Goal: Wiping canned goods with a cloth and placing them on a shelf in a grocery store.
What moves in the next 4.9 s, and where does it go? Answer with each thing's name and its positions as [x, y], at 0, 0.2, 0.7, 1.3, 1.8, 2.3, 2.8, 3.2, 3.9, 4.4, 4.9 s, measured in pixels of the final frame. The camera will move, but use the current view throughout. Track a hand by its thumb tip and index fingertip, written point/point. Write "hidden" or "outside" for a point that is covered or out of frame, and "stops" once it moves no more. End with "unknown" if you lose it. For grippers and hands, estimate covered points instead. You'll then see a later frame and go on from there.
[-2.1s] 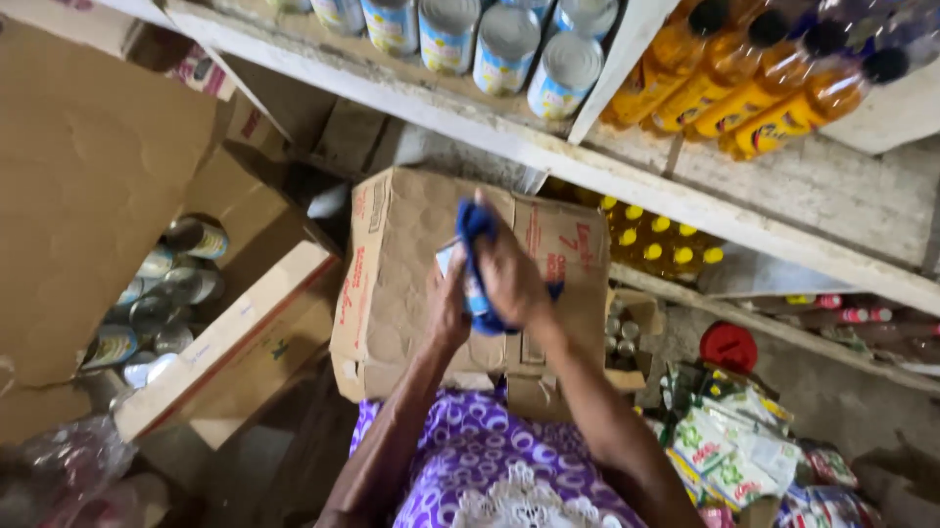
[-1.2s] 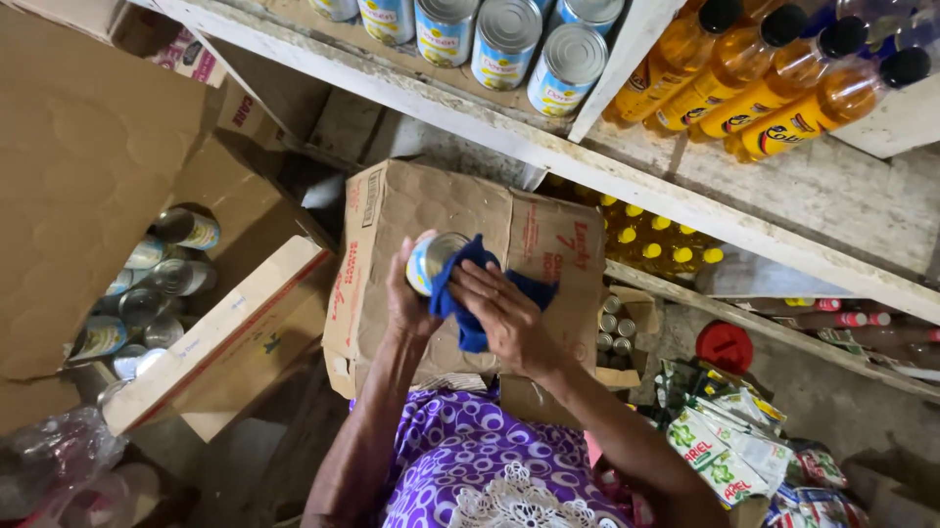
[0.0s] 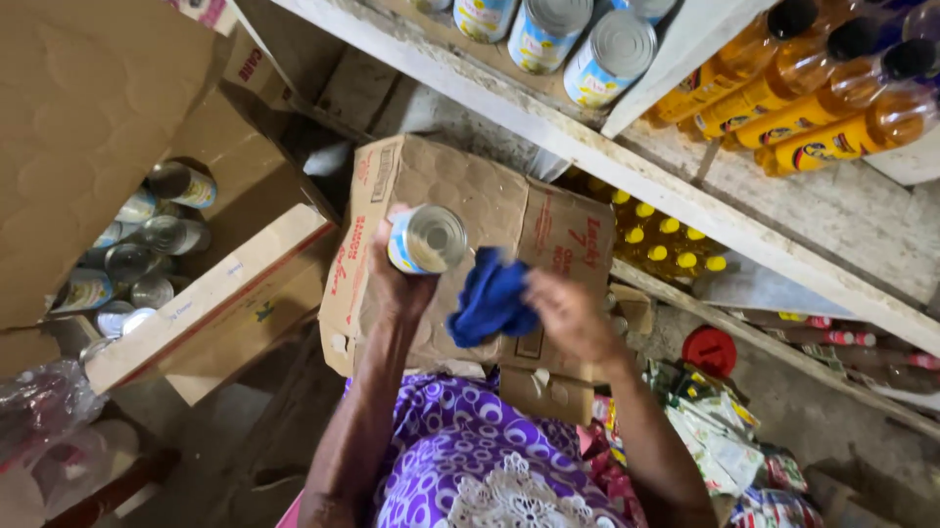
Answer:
milk can with blue and white label: [426, 241] [434, 247] [471, 302] [444, 241] [442, 257] [455, 269] [454, 264] [450, 263] [474, 241] [462, 243] [471, 247]
blue cloth: [492, 299] [522, 296] [558, 286] [510, 231] [570, 289] [491, 268] [475, 297] [471, 307] [520, 256] [480, 241] [501, 259]
left hand: [384, 227]/[404, 216] [389, 229]/[412, 214] [443, 268]/[485, 250] [414, 216]/[451, 224] [400, 232]/[436, 221] [433, 249]/[462, 239] [422, 244]/[446, 238] [412, 244]/[435, 235] [437, 232]/[457, 226] [462, 257]/[447, 241] [472, 253]/[458, 234]
right hand: [534, 303]/[525, 292] [560, 289]/[556, 281] [559, 243]/[557, 230] [528, 320]/[507, 319] [630, 337]/[642, 311] [452, 341]/[459, 294] [480, 317]/[471, 293] [466, 334]/[469, 291] [562, 245]/[542, 250] [478, 237]/[481, 201] [474, 250]/[486, 230]

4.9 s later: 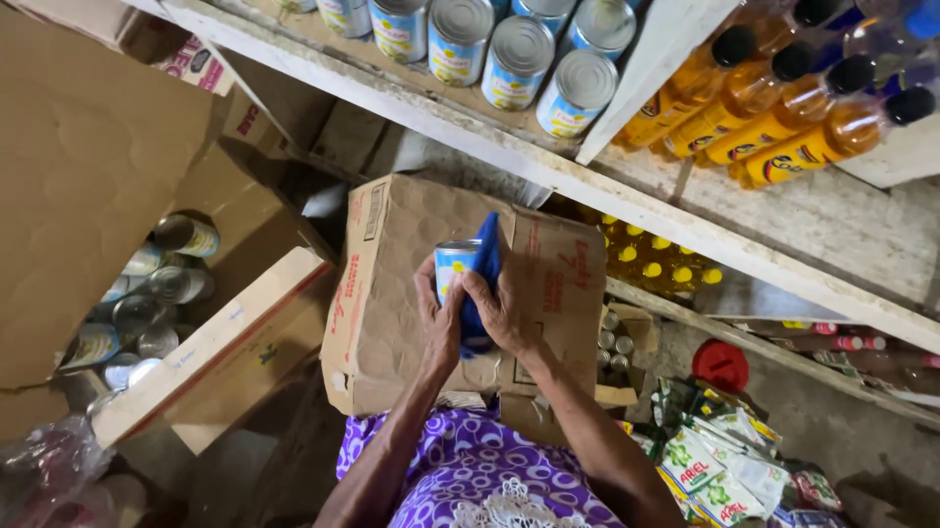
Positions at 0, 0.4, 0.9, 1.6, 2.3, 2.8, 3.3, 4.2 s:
milk can with blue and white label: [458, 273] [497, 269] [489, 290] [471, 279] [426, 257] [430, 263] [413, 217] outside
blue cloth: [482, 282] [504, 297] [497, 302] [497, 295] [461, 311] [475, 304] stops
left hand: [459, 279]/[445, 262] [469, 267]/[474, 259] [495, 271]/[480, 259] [511, 299]/[459, 248] [382, 241]/[438, 233] [398, 250]/[440, 249] [419, 247]/[404, 198] outside
right hand: [458, 275]/[469, 256] [537, 233]/[491, 220] [524, 236]/[472, 227] [507, 235]/[482, 233] [463, 285]/[463, 247] [453, 294]/[444, 292] [417, 244]/[432, 184] outside

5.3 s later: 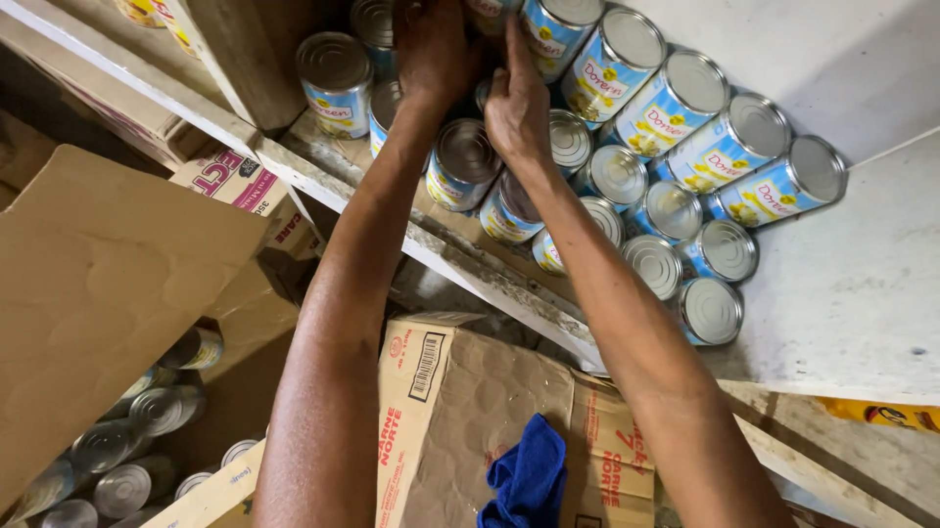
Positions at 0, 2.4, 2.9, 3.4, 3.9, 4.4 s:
blue cloth: [526, 477] [526, 477] outside [520, 509] stops
right hand: [501, 77]/[511, 14] [608, 525]/[601, 504] [552, 503]/[558, 503] [541, 491]/[541, 487] stops

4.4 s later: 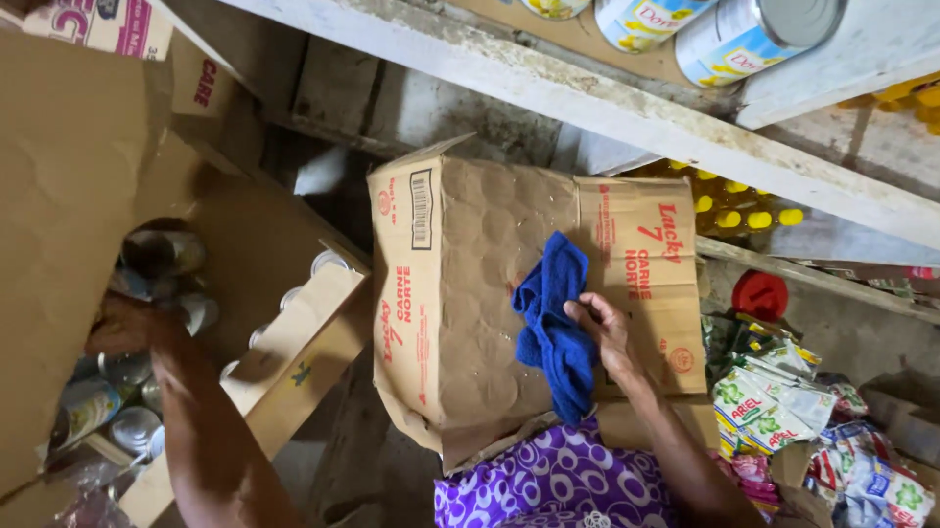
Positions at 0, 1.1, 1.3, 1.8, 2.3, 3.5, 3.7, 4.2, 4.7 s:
blue cloth: [557, 326] [596, 341] [596, 357] [560, 360] [555, 373] [577, 342] [552, 365] [578, 358] [548, 367]
milk can with blue and white label: hidden [473, 333] [500, 309] [501, 305] [493, 307] [490, 311] [490, 318] [479, 291] [481, 290]
left hand: [78, 282]/[69, 302] [505, 371]/[458, 291] [526, 336]/[482, 277] [523, 320]/[484, 278] [517, 305]/[473, 275] [529, 342]/[474, 282] [523, 328]/[478, 288] [528, 309]/[453, 258] [525, 311]/[462, 264]
right hand: [571, 309]/[570, 307] [687, 322]/[649, 285] [638, 346]/[624, 301] [531, 321]/[533, 295] [498, 303]/[485, 298] [616, 270]/[609, 266] [518, 334]/[509, 324] [609, 293]/[589, 282] [510, 308]/[512, 299]

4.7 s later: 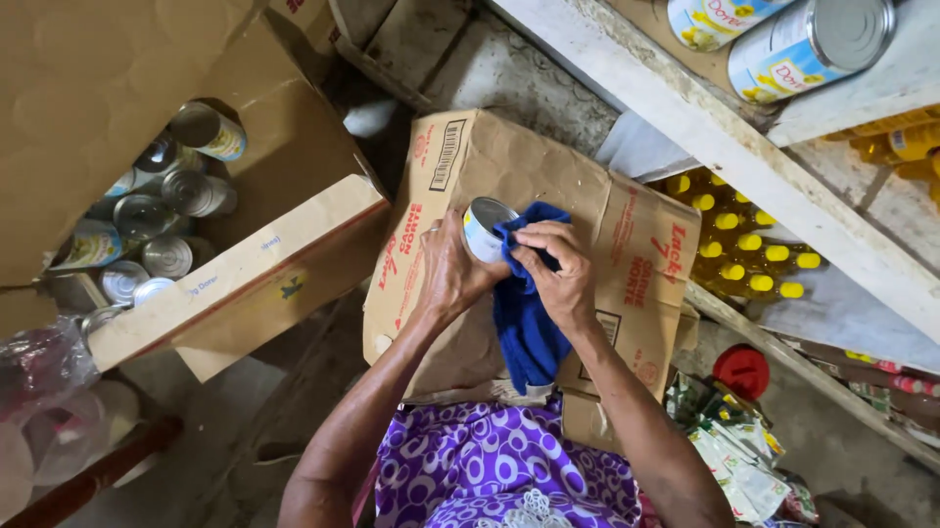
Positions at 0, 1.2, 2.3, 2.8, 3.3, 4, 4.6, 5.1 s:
blue cloth: [527, 305] [533, 320] [560, 339] [666, 376] [585, 331] [585, 357] [588, 326] [607, 339]
milk can with blue and white label: [489, 230] [498, 248] [545, 272] [589, 332] [552, 327] [587, 318] [571, 314] [568, 344]
left hand: [522, 262]/[479, 203] [526, 271]/[483, 214] [497, 221]/[544, 231] [554, 307]/[604, 290] [536, 276]/[568, 274] [509, 264]/[515, 253] [594, 380]/[568, 263] [547, 348]/[557, 270]
right hand: [510, 243]/[514, 235] [505, 201]/[513, 206] [601, 231]/[575, 205] [693, 371]/[685, 310] [606, 277]/[603, 226] [634, 327]/[576, 285] [587, 351]/[567, 316] [590, 313]/[569, 281]

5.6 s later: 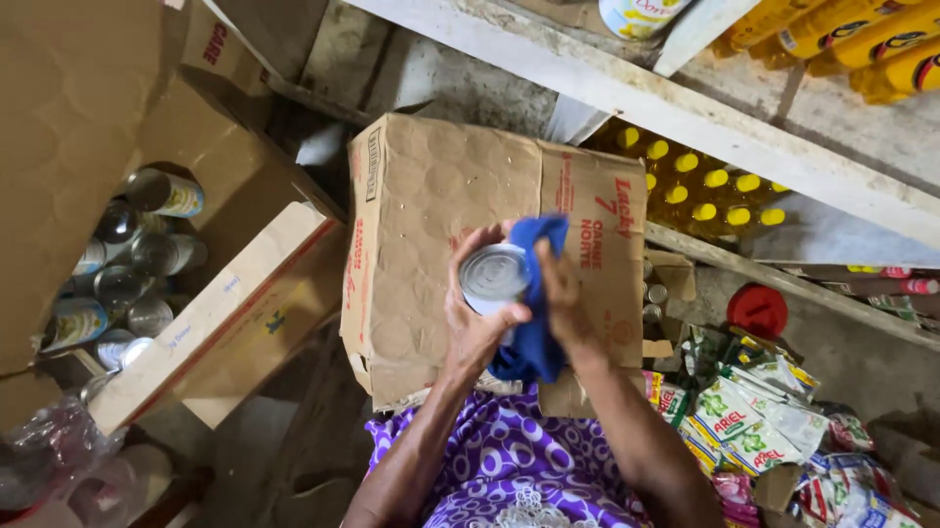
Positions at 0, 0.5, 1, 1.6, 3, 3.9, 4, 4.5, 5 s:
blue cloth: [535, 301] [547, 272] [548, 287] [520, 298] [541, 277] [512, 313] [513, 309] [511, 308] [546, 296]
milk can with blue and white label: [495, 280] [505, 245] [495, 239] [465, 245] [500, 302] [473, 291] [476, 291] [479, 286] [513, 289]
left hand: [539, 320]/[479, 229] [435, 222]/[497, 200] [459, 215]/[495, 214] [420, 234]/[472, 213] [458, 276]/[483, 232] [428, 273]/[457, 239] [443, 281]/[459, 240] [468, 294]/[462, 242] [544, 328]/[490, 254]
right hand: [514, 253]/[516, 216] [522, 216]/[515, 200] [544, 234]/[532, 218] [511, 247]/[522, 219] [502, 230]/[480, 197] [491, 306]/[504, 271] [488, 300]/[502, 267] [512, 296]/[513, 272] [550, 269]/[539, 261]

